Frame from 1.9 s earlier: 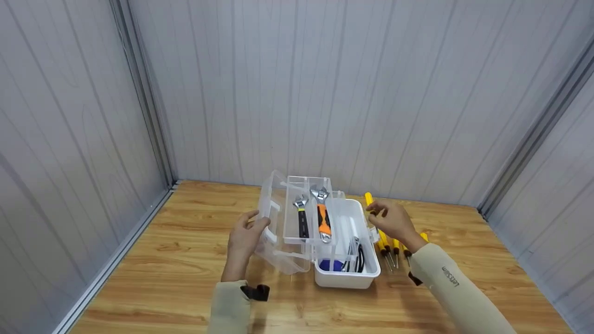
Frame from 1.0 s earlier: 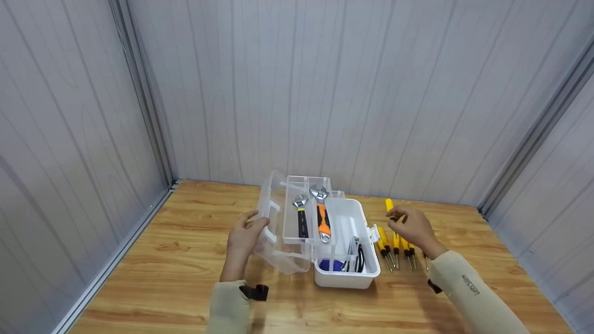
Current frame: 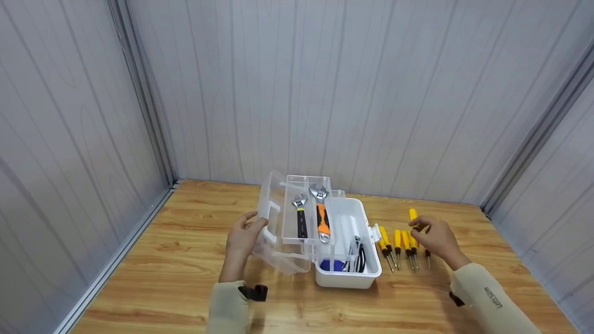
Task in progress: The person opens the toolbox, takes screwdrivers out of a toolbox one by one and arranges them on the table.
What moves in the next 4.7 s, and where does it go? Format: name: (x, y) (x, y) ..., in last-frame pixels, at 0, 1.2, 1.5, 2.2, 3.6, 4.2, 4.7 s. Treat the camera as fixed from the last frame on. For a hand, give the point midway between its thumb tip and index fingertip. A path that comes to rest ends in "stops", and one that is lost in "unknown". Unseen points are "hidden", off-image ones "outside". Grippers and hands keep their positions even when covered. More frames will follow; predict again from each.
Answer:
yellow-handled screwdriver: (428, 252) (428, 252) (428, 252) (428, 252) (421, 245) stops
yellow-handled screwdriver: (416, 224) (428, 239) (432, 241) (435, 243) (429, 243) (422, 245) (422, 245)
right hand: (407, 227) (420, 242) (423, 247) (428, 249) (420, 244) (402, 220) (378, 221)

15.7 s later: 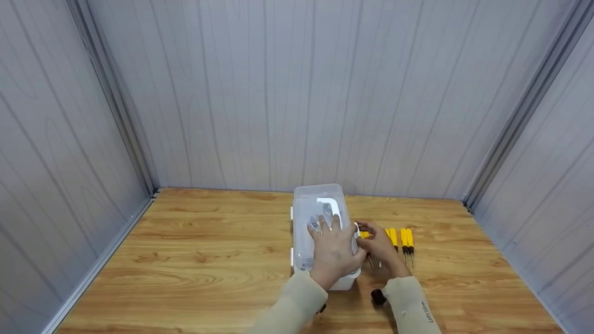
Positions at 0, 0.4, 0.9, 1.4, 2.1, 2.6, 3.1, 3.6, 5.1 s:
left hand: (356, 234) (357, 240) (358, 237) (314, 223) (308, 228) stops

